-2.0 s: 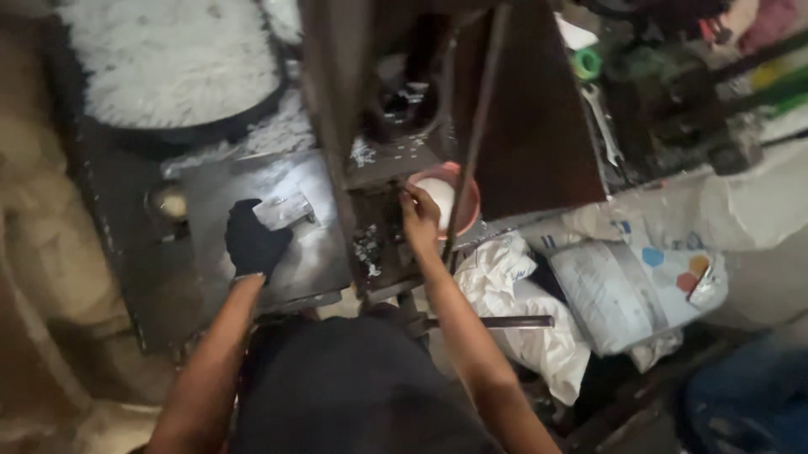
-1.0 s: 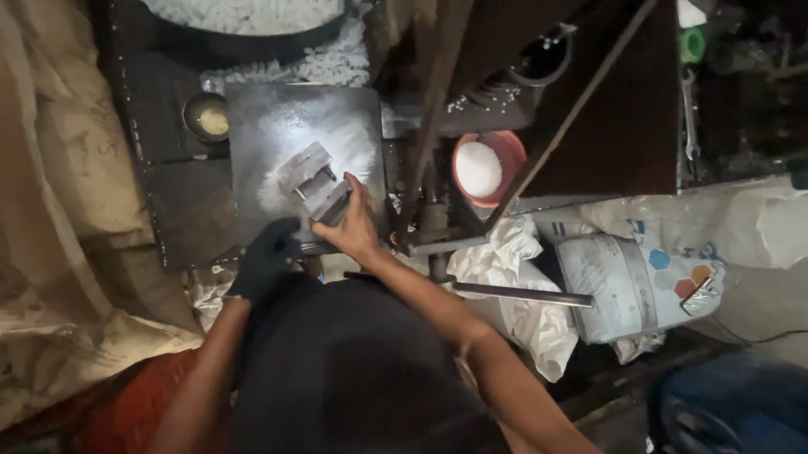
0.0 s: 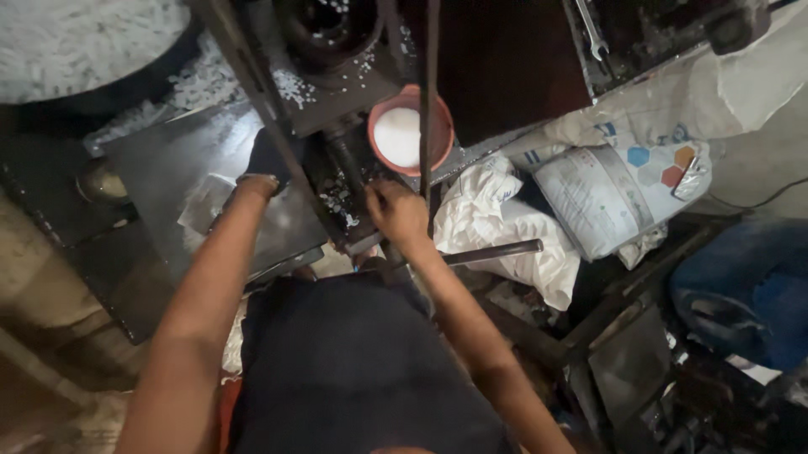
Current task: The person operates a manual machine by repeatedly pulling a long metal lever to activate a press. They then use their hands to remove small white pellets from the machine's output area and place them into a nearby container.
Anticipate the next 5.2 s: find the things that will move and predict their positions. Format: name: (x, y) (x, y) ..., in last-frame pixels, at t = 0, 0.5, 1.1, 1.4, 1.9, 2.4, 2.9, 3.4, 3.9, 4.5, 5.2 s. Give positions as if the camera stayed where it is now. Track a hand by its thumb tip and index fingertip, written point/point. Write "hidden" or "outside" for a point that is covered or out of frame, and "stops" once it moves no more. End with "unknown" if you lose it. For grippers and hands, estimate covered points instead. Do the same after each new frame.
steel mold block with guide pins: (208, 202) (210, 205) (244, 210) (255, 200) (236, 204) (219, 208) (223, 204) (208, 209) (216, 214) (203, 218) (223, 206)
left hand: (304, 137)/(299, 129) (228, 236)/(193, 175) (228, 188)/(243, 179) (265, 230)/(243, 164) (263, 223)/(261, 175) (201, 191)/(190, 168) (198, 184)/(192, 179) (167, 220)/(166, 206) (214, 253)/(163, 213) (208, 227)/(181, 225) (296, 141)/(286, 120)
right hand: (369, 191)/(372, 186) (365, 187)/(368, 182) (367, 186)/(371, 180) (366, 186)/(371, 182) (366, 194)/(369, 188) (269, 233)/(267, 226) (255, 210)/(252, 211) (286, 222)/(283, 223) (163, 84)/(159, 71) (199, 202)/(178, 194) (371, 189)/(372, 181)

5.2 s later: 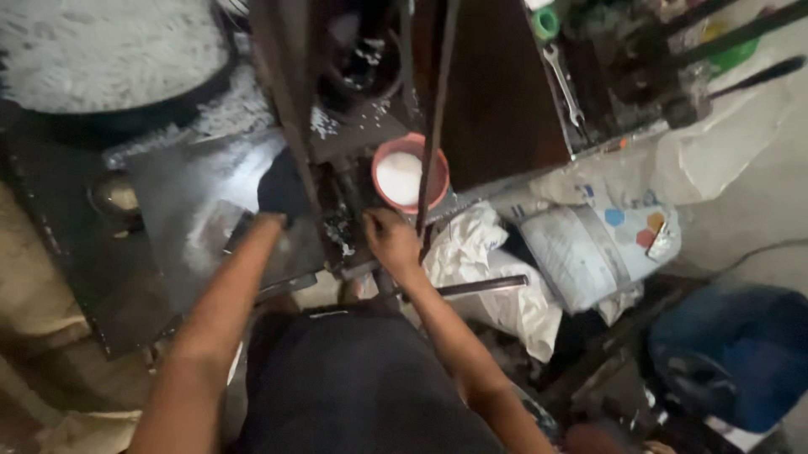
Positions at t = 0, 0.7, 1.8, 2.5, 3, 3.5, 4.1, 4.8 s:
steel mold block with guide pins: (226, 227) (226, 227) (254, 195) (285, 137) (304, 137) (305, 148) (307, 162) (307, 162)
flat steel mold half: hidden (272, 238) (265, 208) (294, 151) hidden hidden hidden hidden
long metal T-bar screw handle: (391, 299) (391, 299) (391, 299) (391, 299) (391, 299) (391, 299) (373, 305) (379, 299)
left hand: (301, 171)/(293, 152) (266, 265)/(250, 248) (265, 221)/(238, 184) (296, 151)/(284, 142) (304, 146)/(307, 142) (299, 171)/(308, 163) (267, 280)/(271, 268) (301, 340)/(309, 328)
right hand: (368, 217)/(370, 211) (290, 265)/(295, 234) (368, 226)/(370, 220) (374, 214)/(379, 210) (377, 213)/(380, 210) (378, 213)/(379, 210) (381, 285)/(381, 290) (512, 221)/(500, 241)

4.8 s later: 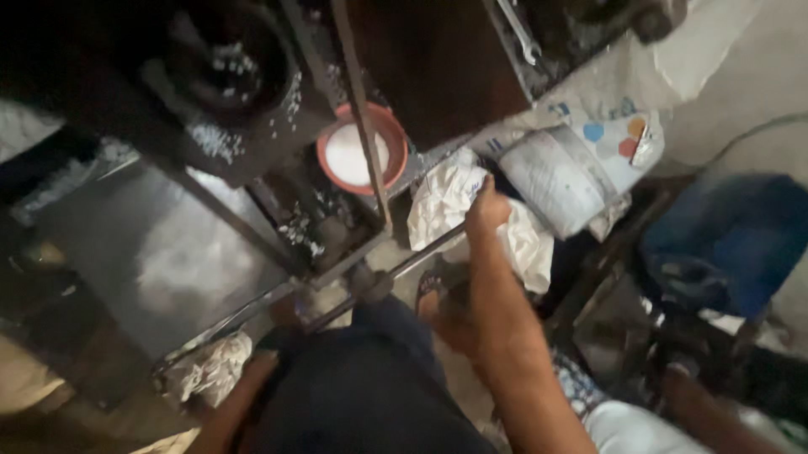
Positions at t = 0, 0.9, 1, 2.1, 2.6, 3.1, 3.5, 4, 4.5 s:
short control lever with dark grip: outside outside outside hidden hidden (696, 36) (725, 35) hidden hidden
left hand: (305, 343)/(310, 328) (282, 229)/(292, 226) (284, 231)/(291, 229) (285, 228)/(301, 240) (287, 231)/(300, 239) (292, 232)/(296, 231) (290, 303)/(278, 281) (297, 337)/(285, 327) (294, 335)/(286, 337)
right hand: (491, 173)/(483, 196) (668, 44)/(694, 21) outside outside outside outside/(716, 4) outside/(740, 3) (510, 170)/(498, 175) (508, 184)/(496, 203)

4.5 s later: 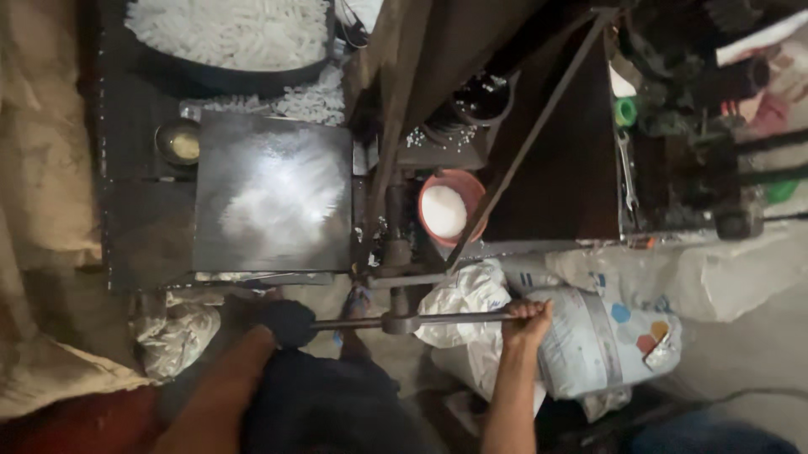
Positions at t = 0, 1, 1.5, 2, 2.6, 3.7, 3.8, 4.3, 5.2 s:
steel mold block with guide pins: (360, 158) hidden hidden hidden (278, 193) (266, 199) stops
flat steel mold half: hidden hidden hidden hidden (291, 212) (277, 216) (281, 220) (274, 217) (295, 223)
left hand: (313, 333)/(303, 331) (270, 249)/(277, 250) (357, 189)/(355, 182) (344, 183)/(336, 160) (282, 217)/(257, 183) (269, 219)/(243, 196) (242, 214)/(240, 211) (225, 241)/(232, 239) (299, 242)/(288, 218)
right hand: (556, 298)/(541, 308) (282, 317)/(283, 319) (417, 176)/(412, 175) (389, 183)/(385, 181) (400, 167)/(400, 164) (410, 223)/(406, 226) (358, 252)/(354, 253) (252, 235)/(257, 204) (317, 256)/(326, 238)

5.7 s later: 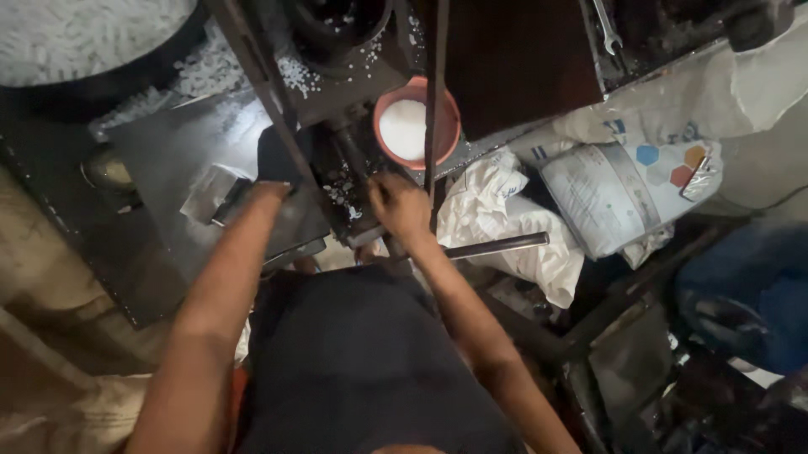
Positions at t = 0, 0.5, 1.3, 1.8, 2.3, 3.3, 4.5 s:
steel mold block with guide pins: (215, 194) (217, 191) (211, 188) (231, 193) (271, 186) (226, 195) (200, 200)
left hand: (307, 132)/(298, 122) (230, 159)/(229, 142) (234, 211)/(204, 160) (225, 178)/(237, 162) (273, 206)/(265, 160) (190, 177)/(190, 172) (210, 242)/(142, 198)
right hand: (371, 184)/(374, 178) (364, 182)/(367, 177) (372, 176)/(374, 172) (371, 178)/(374, 171) (368, 179)/(372, 172) (251, 203)/(251, 204) (157, 70)/(152, 61)

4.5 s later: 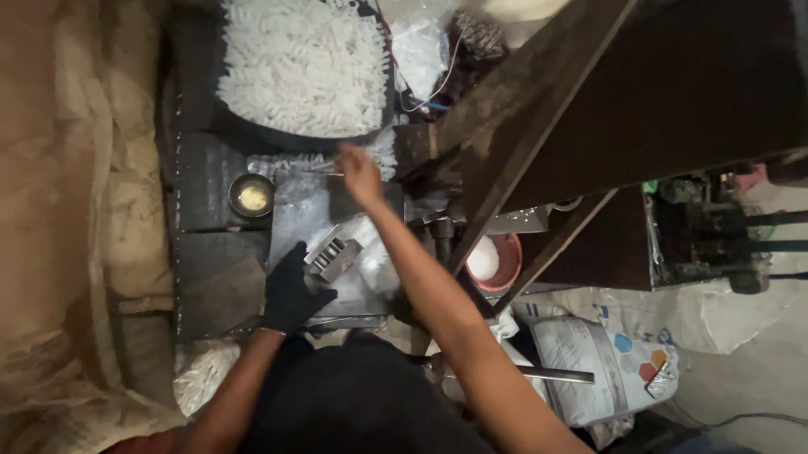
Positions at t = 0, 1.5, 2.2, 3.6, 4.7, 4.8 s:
steel mold block with guide pins: (333, 256) (339, 258) (339, 258) (432, 196) (431, 223) (431, 223)
flat steel mold half: hidden hidden (376, 280) (434, 207) hidden hidden
long metal T-bar screw handle: (444, 366) (444, 366) (444, 366) (444, 366) (450, 357) (429, 359)
left hand: (334, 292)/(302, 242) (436, 228)/(428, 220) (333, 290)/(323, 277) (437, 218)/(419, 196) (311, 285)/(269, 281) (309, 286)/(269, 283)
right hand: (346, 157)/(342, 150) (484, 288)/(487, 296) (372, 278)/(388, 256) (482, 280)/(482, 281) (500, 343)/(506, 333) (462, 333)/(465, 327)

